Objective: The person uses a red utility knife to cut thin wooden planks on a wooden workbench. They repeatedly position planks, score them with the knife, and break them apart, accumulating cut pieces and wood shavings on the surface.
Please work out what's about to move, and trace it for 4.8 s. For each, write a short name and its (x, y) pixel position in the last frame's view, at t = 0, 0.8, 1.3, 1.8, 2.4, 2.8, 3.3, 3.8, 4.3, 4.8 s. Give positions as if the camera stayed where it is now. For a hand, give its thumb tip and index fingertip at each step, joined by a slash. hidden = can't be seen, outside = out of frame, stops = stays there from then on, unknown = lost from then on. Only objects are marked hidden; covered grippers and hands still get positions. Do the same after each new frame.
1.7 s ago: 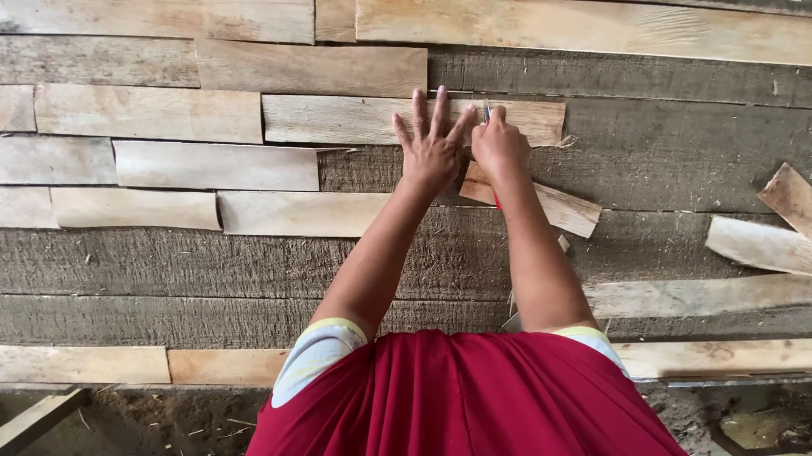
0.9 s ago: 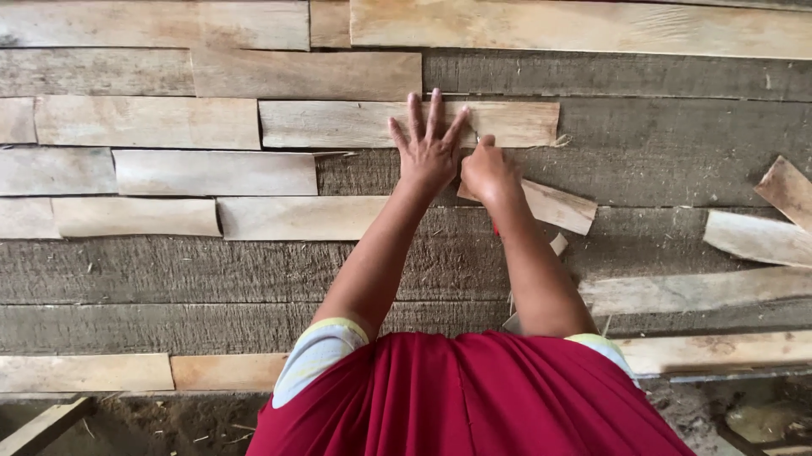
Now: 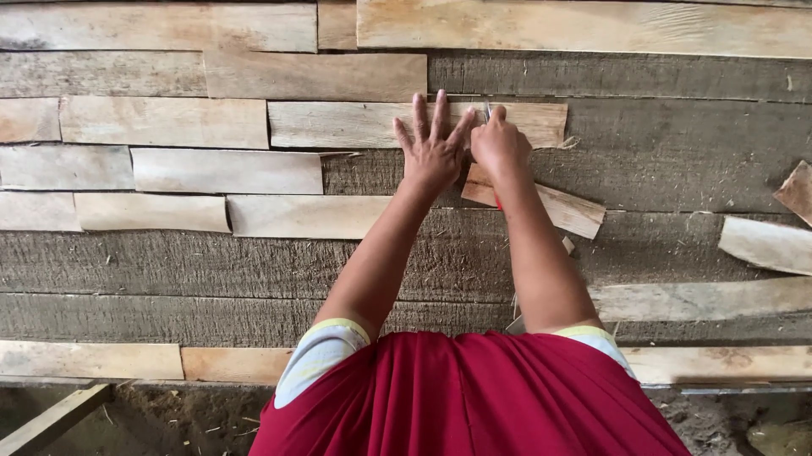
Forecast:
red utility knife: (494, 162) (497, 165) (497, 189) (499, 220) (560, 156) (561, 150) (599, 143) (645, 134) (499, 166) (491, 165)
short pale wood offcut: (533, 125) (533, 125) (533, 125) (533, 125) (527, 125) (529, 124) (490, 118) (533, 120) stops
right hand: (479, 130)/(491, 126) (471, 117)/(494, 125) (473, 158)/(486, 155) (481, 184)/(492, 170) (556, 128)/(569, 120) (563, 131)/(584, 114) (482, 108)/(500, 111) (638, 125)/(652, 127) (487, 130)/(496, 126) (482, 129)/(491, 126)

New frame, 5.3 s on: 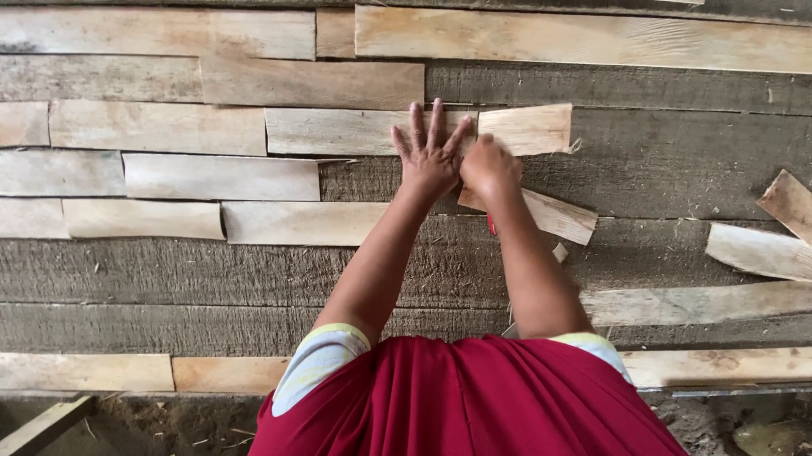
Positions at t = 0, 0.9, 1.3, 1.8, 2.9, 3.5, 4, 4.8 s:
red utility knife: (486, 193) (547, 144) (537, 216) (533, 224) (669, 314) (663, 285) (659, 301) (622, 283)
short pale wood offcut: (527, 130) (517, 145) (456, 303) stops
long grey-brown thin plank: (700, 304) (700, 304) (700, 304) (700, 304) (782, 327) (670, 295) (669, 284) (632, 263)
short orange-tan plank: (532, 210) (532, 210) (528, 215) (524, 232) (516, 289) stops
left hand: (459, 155)/(471, 119) (460, 152)/(468, 116) (444, 202)/(466, 156) (442, 305)/(461, 274) (609, 316)/(602, 298) (479, 259)/(473, 249) (480, 253)/(476, 237) (511, 258)/(516, 247)
right hand: (476, 155)/(480, 155) (536, 157)/(548, 140) (531, 229)/(538, 208) (532, 236)/(539, 219) (653, 330)/(664, 313) (647, 305)/(653, 274) (630, 333)/(655, 278) (598, 310)/(612, 262)

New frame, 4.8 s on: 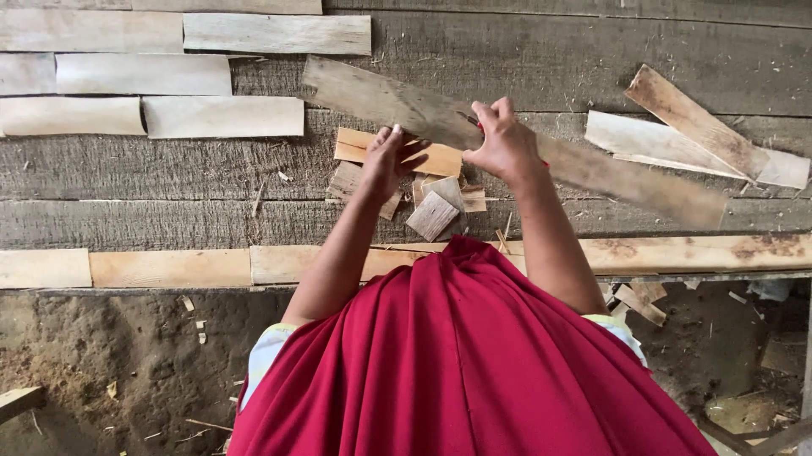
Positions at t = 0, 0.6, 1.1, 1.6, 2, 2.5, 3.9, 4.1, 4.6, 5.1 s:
red utility knife: (483, 129) (567, 125) (481, 139) (463, 124) (498, 108) (471, 133) (468, 159) (469, 167) (471, 135) (466, 130)
long grey-brown thin plank: (514, 142) (593, 103) (606, 103) (602, 108) (607, 109) (612, 124) (617, 121) (620, 120) (624, 117) (617, 120)
left hand: (399, 128)/(406, 123) (402, 141)/(411, 121) (424, 137)/(419, 101) (443, 147)/(440, 117) (446, 152)/(443, 120) (448, 154)/(448, 126) stops
right hand: (468, 158)/(473, 112) (562, 127)/(562, 76) (467, 121)/(477, 115) (450, 133)/(468, 123) (493, 113)/(507, 98) (459, 140)/(476, 137) (459, 171)/(473, 167) (457, 177)/(473, 176) (460, 144)/(474, 144) (451, 138)/(468, 136)

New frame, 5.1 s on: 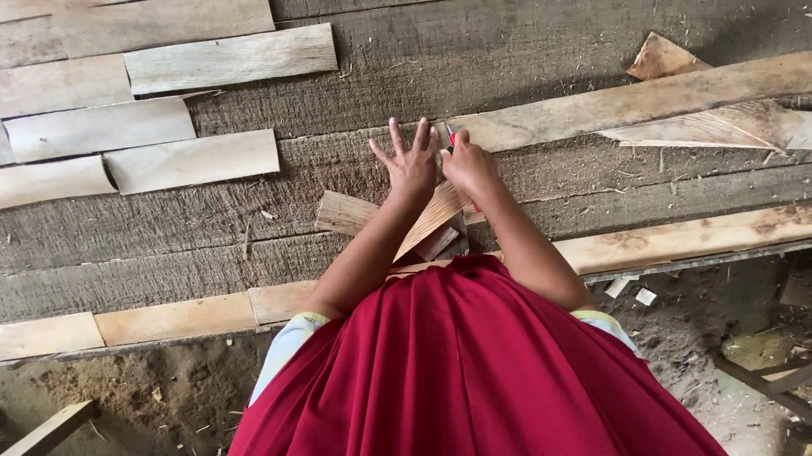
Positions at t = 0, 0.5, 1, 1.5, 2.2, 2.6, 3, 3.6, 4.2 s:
red utility knife: (453, 143) (453, 144) (454, 152) (457, 173) (453, 144) (452, 140) (454, 153) (454, 155) (456, 166)
right hand: (437, 155)/(455, 148) (439, 156)/(457, 148) (442, 165)/(460, 156) (453, 184)/(466, 178) (438, 157)/(456, 152) (438, 154)/(454, 149) (440, 169)/(460, 163) (441, 174)/(460, 168) (453, 179)/(465, 172)

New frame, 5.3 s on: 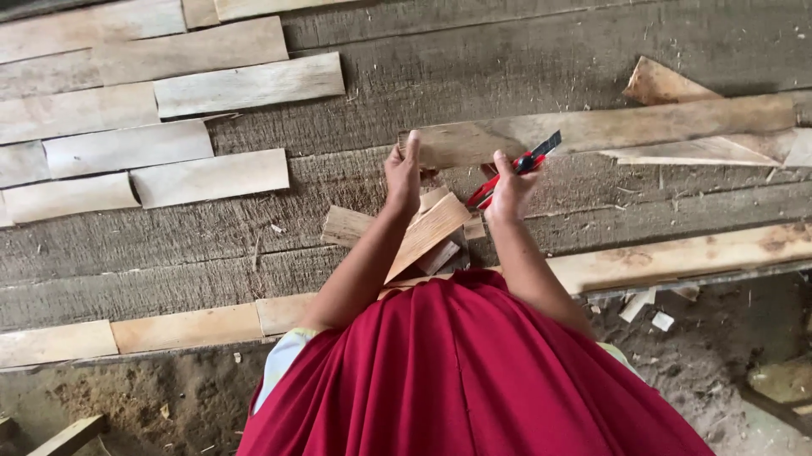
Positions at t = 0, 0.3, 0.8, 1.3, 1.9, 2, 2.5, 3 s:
red utility knife: (511, 174) (511, 171) (519, 168) (500, 174) (511, 172) (502, 169) (434, 134) (405, 142)
long grey-brown thin plank: (599, 130) (603, 128) (612, 119) (589, 120) (522, 135) (513, 130) (438, 94) (403, 98)
left hand: (414, 135)/(420, 145) (416, 129)/(417, 126) (432, 146)/(433, 142) (420, 158)/(424, 155) (319, 169)/(329, 165) (310, 170)/(311, 165) (313, 164)/(277, 135) (292, 156)/(269, 130)
right hand: (501, 153)/(528, 153) (502, 152)/(524, 154) (506, 150)/(536, 148) (481, 155)/(508, 155) (502, 151)/(511, 150) (488, 148)/(501, 149) (419, 113)/(437, 112) (389, 123)/(411, 119)

